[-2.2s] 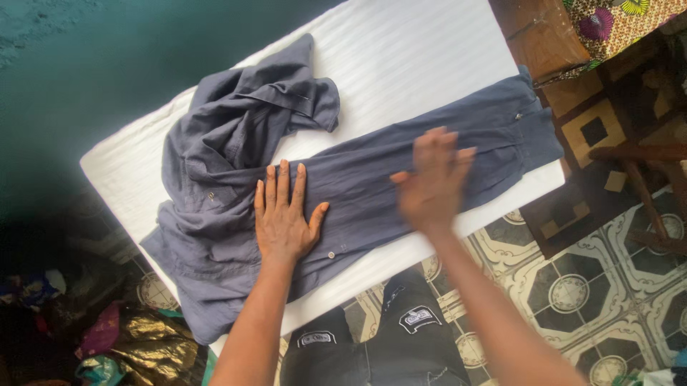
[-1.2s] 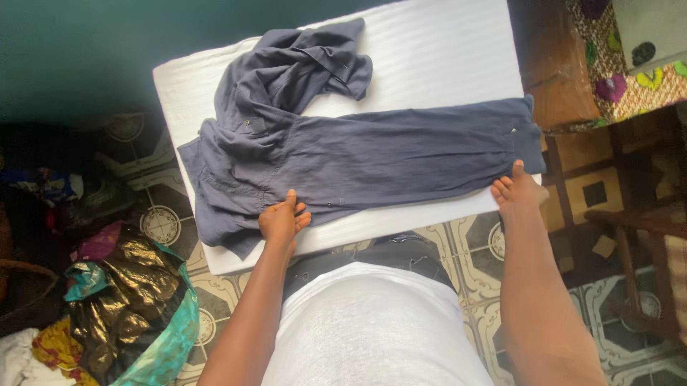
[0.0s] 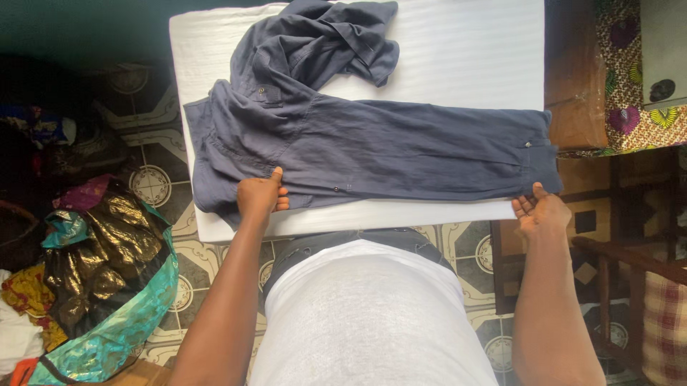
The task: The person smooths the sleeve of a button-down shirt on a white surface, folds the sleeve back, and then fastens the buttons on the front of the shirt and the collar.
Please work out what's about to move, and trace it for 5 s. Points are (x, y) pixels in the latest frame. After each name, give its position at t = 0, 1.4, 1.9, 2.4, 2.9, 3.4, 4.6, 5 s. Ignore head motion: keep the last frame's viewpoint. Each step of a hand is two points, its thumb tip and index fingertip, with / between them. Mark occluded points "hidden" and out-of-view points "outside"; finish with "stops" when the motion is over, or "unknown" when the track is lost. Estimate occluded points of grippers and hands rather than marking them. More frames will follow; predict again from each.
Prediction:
blue-grey button-down shirt: (322, 139) (320, 123) (344, 104) (345, 109) (380, 109) (393, 107) (329, 124) (332, 116)
left hand: (279, 169)/(281, 185) (310, 165)/(307, 154) (347, 196)/(332, 141) (361, 171)/(357, 131) (363, 172)/(351, 128) (361, 170)/(349, 126) (303, 163)/(297, 163) (340, 184)/(327, 143)
right hand: (538, 188)/(535, 187) (390, 160)/(406, 137) (406, 181)/(444, 151) (364, 168)/(380, 134) (497, 164)/(540, 151) (512, 185)/(545, 162) (385, 189)/(387, 185) (346, 185)/(367, 148)

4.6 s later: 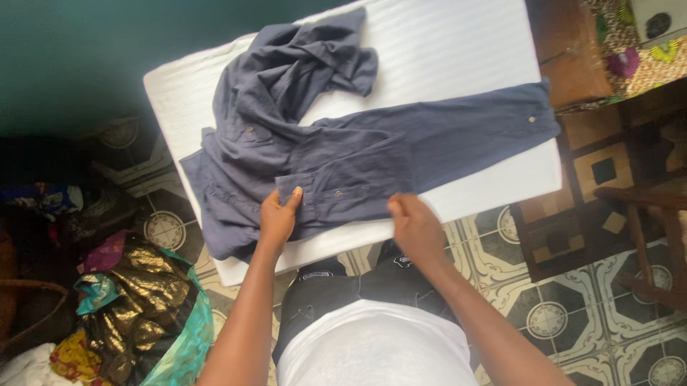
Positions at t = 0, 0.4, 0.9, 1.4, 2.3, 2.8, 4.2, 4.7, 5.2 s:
blue-grey button-down shirt: (317, 155) (321, 150) (319, 155) (326, 157) (312, 149) (276, 158) (257, 158) (262, 150) (262, 156)
left hand: (301, 189)/(295, 188) (342, 205)/(320, 166) (341, 212)/(308, 167) (340, 213)/(308, 169) (375, 183)/(354, 159) (353, 187)/(359, 183) (312, 190)/(296, 177) (314, 188)/(280, 173) (311, 189)/(281, 174)
right hand: (389, 205)/(391, 198) (349, 205)/(363, 162) (371, 188)/(394, 152) (464, 158)/(499, 127) (571, 90)/(568, 77) (395, 133)/(376, 112) (331, 185)/(332, 183) stops

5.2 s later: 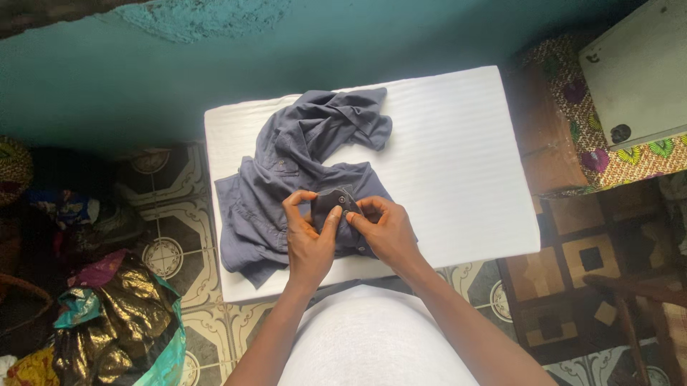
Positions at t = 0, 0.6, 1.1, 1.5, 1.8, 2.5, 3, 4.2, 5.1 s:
blue-grey button-down shirt: (301, 180) (293, 192) (293, 185) stops
left hand: (336, 211)/(314, 195) (349, 147)/(347, 143) (347, 164)/(344, 165) (349, 162)/(345, 165) (350, 160)/(343, 163) (343, 154)/(338, 157) (344, 154)/(339, 158) (347, 153)/(344, 151) (342, 153)/(347, 160)
right hand: (349, 216)/(350, 212) (354, 146)/(356, 141) (353, 163)/(351, 161) (353, 160)/(352, 154) (360, 154)/(361, 152) (348, 156)/(346, 152) (351, 160)/(352, 146) (358, 162)/(352, 155) (352, 162)/(355, 154)

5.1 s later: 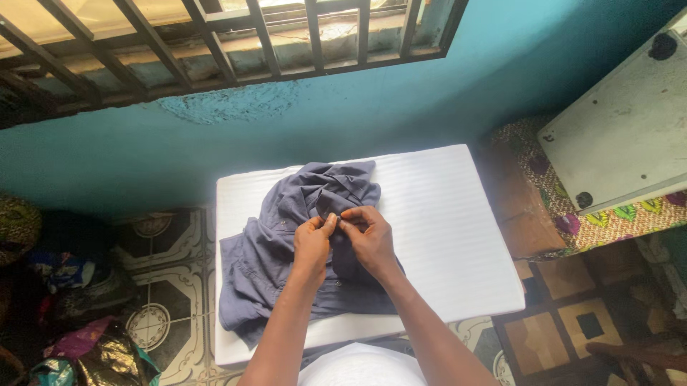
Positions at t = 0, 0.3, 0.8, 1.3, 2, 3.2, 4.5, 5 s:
left hand: (333, 215)/(338, 222) (333, 216)/(335, 224) (340, 216)/(317, 199) (329, 210)/(325, 205) (341, 213)/(338, 215) (335, 216)/(335, 218) (345, 215)/(332, 198) (373, 246)/(374, 241)
right hand: (342, 222)/(344, 216) (343, 225)/(343, 219) (351, 222)/(356, 218) (350, 217)/(350, 210) (348, 217)/(347, 211) (345, 227)/(344, 218) (368, 208)/(364, 204) (392, 200)/(393, 189)

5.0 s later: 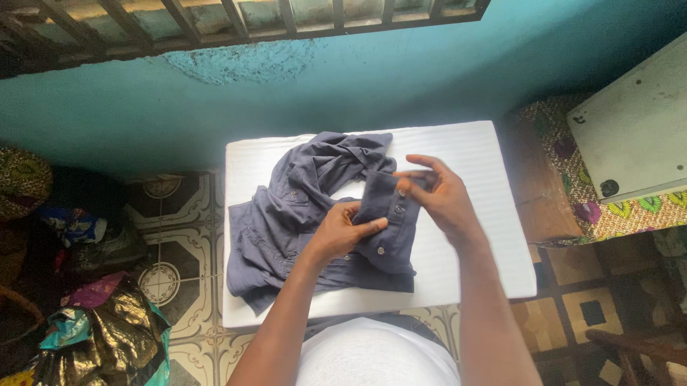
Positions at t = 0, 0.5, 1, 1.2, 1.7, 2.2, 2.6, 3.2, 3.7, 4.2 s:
blue-grey button-down shirt: (303, 218) (316, 213) (316, 214) (310, 208) (321, 220) (309, 223) (322, 213) (339, 218) (335, 218) (315, 222)
left hand: (385, 222)/(386, 217) (387, 240)/(387, 230) (318, 247)/(318, 247) (285, 239)/(297, 240) (298, 243)/(286, 235) (368, 268)/(358, 233) (360, 273)/(338, 230) (401, 282)/(403, 224) (371, 287)/(377, 215) (344, 287)/(340, 263)
right hand: (410, 175)/(411, 162) (444, 176)/(446, 171) (414, 193)/(415, 189) (255, 275)/(258, 259) (484, 227)/(492, 224) (501, 239)/(508, 231) (416, 258)/(429, 227) (413, 270)/(428, 226) (435, 281)/(443, 222) (436, 271)/(448, 238)

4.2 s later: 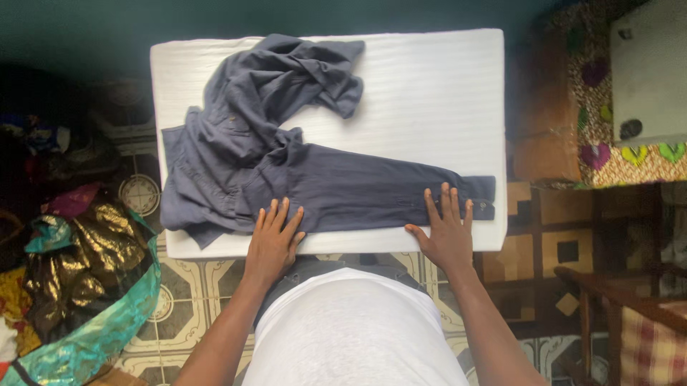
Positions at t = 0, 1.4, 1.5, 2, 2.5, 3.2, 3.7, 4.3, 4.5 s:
blue-grey button-down shirt: (274, 159) (295, 135) (300, 134) (309, 135) (311, 145) (318, 149) (277, 141) (319, 154) (308, 157)
left hand: (302, 233)/(299, 207) (281, 206)/(286, 187) (276, 200)/(285, 186) (282, 264)/(283, 250) (296, 249)/(300, 232) (292, 204)/(292, 209) (57, 41)/(94, 36) (202, 219)/(206, 216) (185, 203)/(187, 197)
right hand: (406, 225)/(427, 190) (413, 175)/(406, 165) (422, 178)/(420, 168) (387, 175)/(389, 168) (381, 185)/(385, 177) (412, 172)/(407, 164) (449, 84)/(450, 75) (410, 242)/(414, 234) (393, 221)/(401, 214)

